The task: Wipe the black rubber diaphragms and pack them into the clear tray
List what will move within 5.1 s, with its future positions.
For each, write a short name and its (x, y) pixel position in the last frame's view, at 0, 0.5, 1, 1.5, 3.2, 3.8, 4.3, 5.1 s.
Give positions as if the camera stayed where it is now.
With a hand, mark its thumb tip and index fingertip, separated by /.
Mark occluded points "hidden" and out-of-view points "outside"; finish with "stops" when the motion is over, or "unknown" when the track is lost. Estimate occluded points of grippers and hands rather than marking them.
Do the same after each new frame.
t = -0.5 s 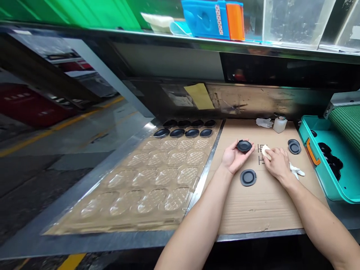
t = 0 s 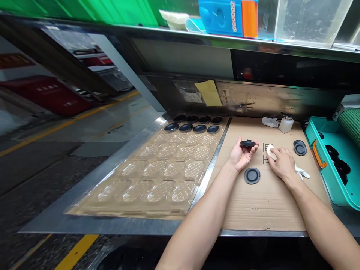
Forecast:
black rubber diaphragm: (247, 144) (255, 146) (254, 154) (248, 148) (249, 138) stops
black rubber diaphragm: (300, 149) (300, 149) (300, 149) (300, 149) (305, 149) (265, 151) (263, 151) (267, 152)
small white cloth: (301, 173) (301, 173) (301, 173) (301, 173) (301, 173) (292, 165) (288, 159) (294, 137)
left hand: (241, 136)/(255, 139) (262, 148)/(249, 130) (259, 145)/(257, 150) (249, 145)/(249, 142) (305, 157)/(303, 144) (270, 149)/(266, 148) (262, 144)/(269, 145) (263, 140)/(269, 143)
right hand: (269, 156)/(270, 151) (269, 156)/(270, 151) (269, 156)/(270, 151) (269, 157)/(270, 152) (268, 162)/(264, 156) (288, 158)/(286, 161) (287, 148)/(287, 152) (295, 128)/(295, 130)

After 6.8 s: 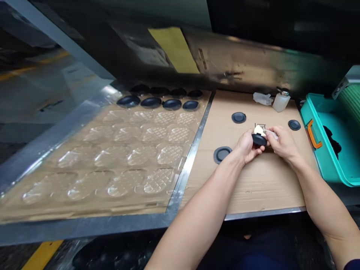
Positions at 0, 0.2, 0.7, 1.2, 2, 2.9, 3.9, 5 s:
black rubber diaphragm: (259, 140) (260, 139) (260, 140) (253, 131) stops
small white cloth: (272, 135) (271, 136) (272, 137) (261, 137) (255, 138) (255, 138) (278, 129) (252, 137)
left hand: (254, 126)/(268, 133) (253, 125)/(265, 133) (253, 120)/(264, 134) (242, 115)/(260, 122) (241, 117)/(259, 123) (241, 118)/(258, 123) (237, 114)/(257, 120) (248, 119)/(255, 121)
right hand: (267, 132)/(265, 134) (264, 133)/(263, 135) (268, 134)/(266, 135) (258, 138)/(255, 137) (258, 142)/(249, 137) (258, 141)/(251, 139) (279, 129)/(273, 127) (255, 142)/(247, 138)

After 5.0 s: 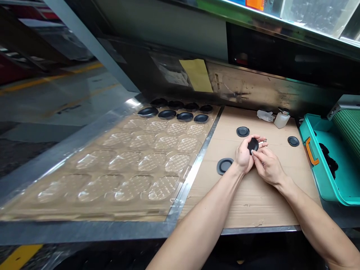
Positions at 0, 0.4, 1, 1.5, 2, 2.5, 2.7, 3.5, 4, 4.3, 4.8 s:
black rubber diaphragm: (253, 146) (252, 144) (252, 146) (252, 146) (256, 146) (248, 144) (250, 144) (254, 142) (260, 147) (261, 147) (252, 145)
cream half-round sponge: (269, 148) (269, 148) (269, 148) (269, 148) (269, 148) (269, 148) (269, 148) hidden hidden hidden (259, 140)
small white cloth: (254, 152) (256, 149) (255, 151) (254, 152) (260, 150) (275, 143) (277, 144) (290, 164) stops
left hand: (251, 136)/(257, 137) (251, 136)/(255, 137) (251, 136)/(255, 137) (252, 136)/(256, 138) (254, 138)/(257, 139) (247, 134)/(252, 135) (248, 135)/(253, 135) (262, 140)/(250, 128) (270, 148)/(255, 131) (269, 144)/(258, 130) (250, 135)/(261, 134)
right hand: (256, 156)/(249, 152) (256, 156)/(250, 151) (257, 156)/(251, 150) (256, 156)/(250, 151) (258, 155)/(252, 153) (275, 143)/(271, 140) (276, 143)/(273, 141) (262, 155)/(261, 150) (266, 156)/(264, 154) (266, 155)/(264, 150) (257, 153)/(254, 144)

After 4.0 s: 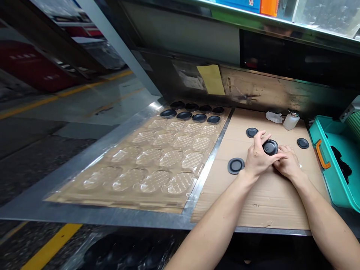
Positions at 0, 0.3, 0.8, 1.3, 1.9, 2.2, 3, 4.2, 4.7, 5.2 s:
black rubber diaphragm: (270, 148) (271, 147) (261, 146) (264, 145) (262, 144) (275, 156) (272, 153) stops
cream half-round sponge: hidden hidden (268, 141) (286, 139) (282, 146) stops
small white cloth: (300, 166) (300, 166) (300, 166) (300, 166) (271, 160) (307, 116) (296, 114) (274, 155) (268, 161) (272, 158)
left hand: (280, 149)/(265, 132) (279, 145)/(267, 131) (260, 136)/(271, 135) (258, 134)/(268, 135) (256, 134)/(267, 133) (273, 141)/(281, 147) (271, 139)/(279, 145) (268, 142)/(273, 146) stops
right hand: (275, 158)/(272, 155) (275, 156)/(272, 151) (266, 153)/(264, 145) (283, 145)/(287, 134) (275, 163)/(273, 164) (308, 116)/(307, 115) (300, 112)/(297, 113) (271, 163)/(266, 157) stops

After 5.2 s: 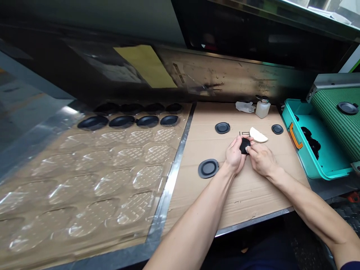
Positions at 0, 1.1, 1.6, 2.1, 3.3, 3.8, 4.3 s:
black rubber diaphragm: (245, 146) (245, 146) (245, 145) (242, 143) (257, 143) outside hidden
small white cloth: (247, 149) (247, 151) (262, 133) (270, 145) hidden (276, 156) (276, 156)
right hand: (248, 155)/(242, 152) (248, 156)/(244, 154) (265, 135)/(262, 133) (270, 140)/(269, 142) (262, 159)/(261, 146) outside/(344, 268) outside

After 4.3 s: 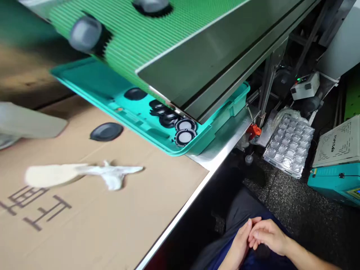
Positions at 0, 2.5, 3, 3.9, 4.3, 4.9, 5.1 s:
black rubber diaphragm: (87, 35) (87, 35) (34, 117) outside (1, 203) (24, 193) (6, 194)
cream half-round sponge: (53, 175) (31, 161) (6, 174) outside outside outside outside
right hand: (253, 238)/(249, 247) (54, 169)/(48, 159) unknown

